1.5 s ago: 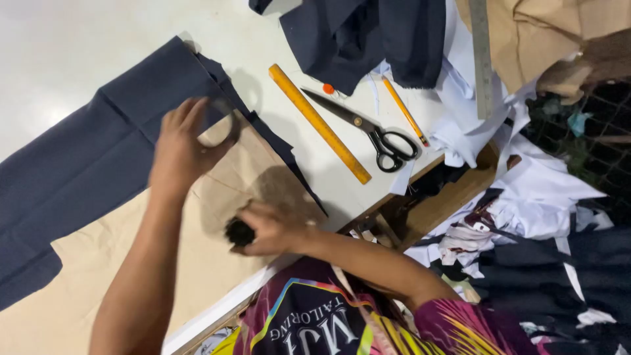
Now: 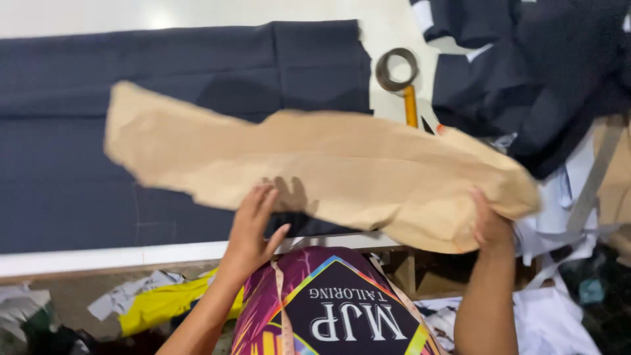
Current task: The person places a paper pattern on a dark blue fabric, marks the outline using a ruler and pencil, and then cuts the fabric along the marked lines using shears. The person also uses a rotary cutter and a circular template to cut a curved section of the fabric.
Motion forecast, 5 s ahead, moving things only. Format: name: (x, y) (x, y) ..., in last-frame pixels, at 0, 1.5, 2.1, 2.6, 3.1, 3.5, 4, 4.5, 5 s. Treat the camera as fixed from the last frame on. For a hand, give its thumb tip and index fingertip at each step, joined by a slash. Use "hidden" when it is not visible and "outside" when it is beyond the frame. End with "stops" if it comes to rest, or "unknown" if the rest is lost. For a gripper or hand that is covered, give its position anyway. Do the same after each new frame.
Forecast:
tan paper pattern: (315, 173) (444, 144) (269, 174) (235, 181) (213, 176) (210, 177) (207, 179) (182, 186) (186, 167)
left hand: (288, 225)/(277, 191) (277, 44)/(275, 46) (56, 178)/(63, 175) (66, 183)/(69, 178) (45, 168)/(52, 163) (54, 176)/(59, 170) (49, 177)/(46, 169) (238, 213)/(235, 184) (246, 209)/(242, 178)
right hand: (480, 221)/(472, 187) (580, 237)/(615, 228) (420, 132)/(431, 109) (372, 142)/(384, 126) (379, 147)/(392, 157) (375, 145)/(387, 153) (373, 147)/(383, 157) (376, 154)/(386, 153) (360, 130)/(367, 134)

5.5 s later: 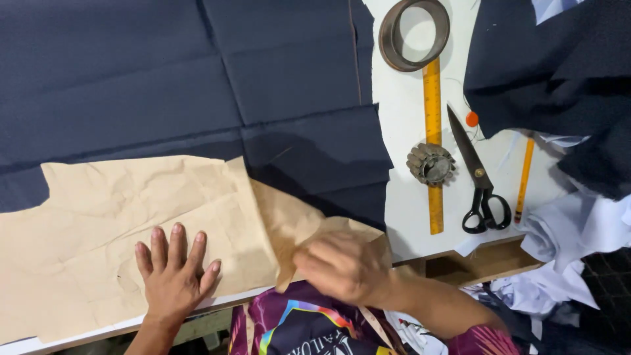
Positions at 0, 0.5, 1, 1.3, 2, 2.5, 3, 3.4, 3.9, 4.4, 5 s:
tan paper pattern: (118, 237) (131, 230) (204, 203) (223, 211) (243, 241) (244, 236) (221, 210) (188, 231) (150, 235) (146, 241) (141, 232)
left hand: (219, 264)/(202, 232) (219, 266)/(202, 234) (217, 263)/(196, 231) (217, 262)/(195, 228) (212, 262)/(197, 230) (213, 259)/(197, 230) (214, 260)/(198, 230) (224, 260)/(208, 227) (58, 255)/(6, 232) outside outside
right hand: (300, 257)/(301, 260) (291, 214)/(282, 187) (297, 272)/(295, 269) (396, 260)/(395, 257) (374, 242)/(374, 251) (371, 235)/(371, 245) (327, 281)/(342, 273) (270, 252)/(293, 224) (268, 240)/(286, 220) (281, 227)/(292, 211) (282, 225)/(292, 211)

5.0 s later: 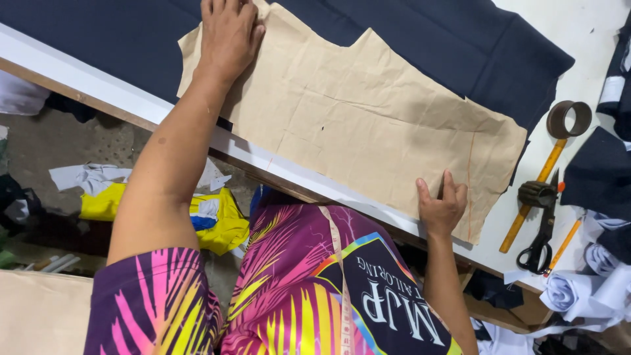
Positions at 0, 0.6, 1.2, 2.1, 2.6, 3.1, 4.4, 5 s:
tan paper pattern: (345, 113) (345, 113) (333, 104) (387, 121) (385, 115) (379, 116) (340, 109) (340, 109)
metal gear weight: (535, 194) (535, 194) (535, 194) (535, 194) (535, 194) (535, 194) (436, 183) (441, 179)
left hand: (263, 26)/(251, 16) (261, 19)/(252, 20) (385, 159)/(402, 142) (403, 188)/(418, 161) (401, 192)/(414, 159) (395, 196)/(406, 164) (401, 196)/(418, 166) (403, 195)/(420, 159)
right hand: (421, 180)/(448, 170) (418, 181)/(447, 170) (416, 181)/(446, 173) (490, 216)/(490, 224) (472, 225)/(474, 232) (484, 227)/(484, 227) (424, 192)/(445, 169) (539, 134)/(565, 121)

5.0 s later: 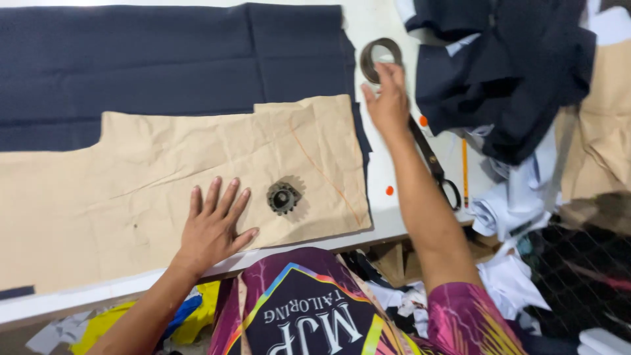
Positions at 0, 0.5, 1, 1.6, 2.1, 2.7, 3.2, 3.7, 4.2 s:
metal ring weight: (382, 60) (321, 111) (204, 207) (190, 213) (186, 216) stops
yellow ruler: (403, 148) (403, 148) (403, 148) (403, 148) (403, 148) (391, 132) (309, 171) (303, 166) (307, 162)
orange tailor's chalk: (389, 190) (389, 190) (389, 190) (389, 190) (389, 190) (389, 190) (389, 190) (386, 175) hidden
left hand: (256, 232)/(249, 191) (204, 206)/(189, 179) (9, 237)/outside (12, 243)/outside (78, 240)/(70, 230) (340, 242)/(337, 220) (308, 205)/(290, 175) (307, 176)/(283, 149) (309, 178)/(293, 145)
right hand: (365, 86)/(375, 62) (320, 139)/(322, 132) (220, 227)/(214, 218) (204, 234)/(197, 228) (363, 216)/(360, 206) (397, 188)/(406, 176) (344, 213)/(343, 198) (384, 177)/(386, 170) (347, 137)/(345, 129)

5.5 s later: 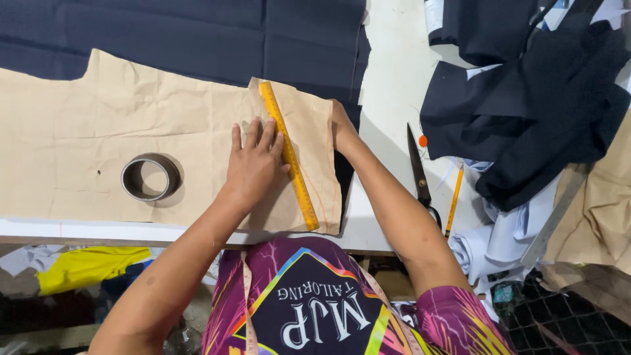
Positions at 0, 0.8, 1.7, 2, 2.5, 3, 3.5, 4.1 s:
yellow ruler: (289, 156) (288, 155) (292, 163) (294, 167) (295, 165) (296, 170) (298, 173) (299, 175)
left hand: (287, 168)/(281, 136) (294, 186)/(282, 135) (302, 193)/(286, 139) (305, 210)/(293, 158) (309, 209)/(293, 158) (315, 214)/(296, 165) stops
right hand: (309, 100)/(298, 110) (298, 145)/(298, 143) (299, 153)/(300, 147) (299, 153)/(298, 149) (306, 162)/(305, 156) (307, 169)/(309, 163) (314, 177)/(315, 175) (335, 197)/(329, 195)

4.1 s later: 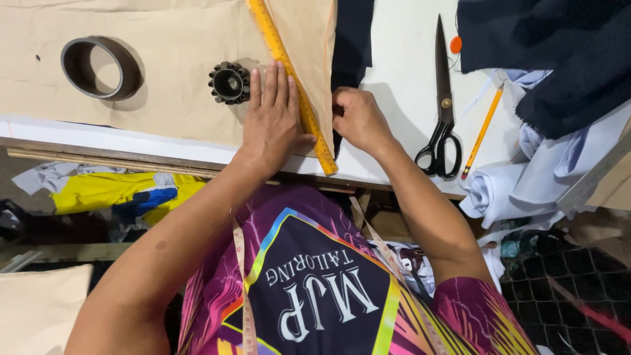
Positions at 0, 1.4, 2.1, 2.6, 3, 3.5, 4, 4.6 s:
tan paper pattern: (163, 59) (163, 59) (163, 59) (163, 59) (163, 59) (163, 59) (163, 59) (93, 10)
metal gear weight: (230, 83) (230, 83) (230, 83) (230, 83) (230, 83) (230, 83) (230, 83) (280, 61)
yellow ruler: (294, 87) (304, 97) (313, 99) (318, 101) (322, 99) (327, 103) (417, 55) (416, 55)
orange tailor's chalk: hidden hidden hidden hidden (331, 178) (371, 171) (408, 164) (371, 135)
left hand: (314, 138)/(293, 73) (311, 151)/(305, 86) (316, 152)/(316, 86) (317, 154)/(323, 86) (317, 156)/(332, 90) (220, 210)/(226, 179) (239, 122)/(202, 61) (272, 97)/(267, 38)
right hand: (336, 117)/(328, 114) (335, 136)/(334, 137) (331, 145)/(329, 145) (330, 156)/(327, 158) (330, 176)/(331, 179) (318, 183)/(310, 180) (398, 152)/(409, 145) (324, 145)/(339, 127)

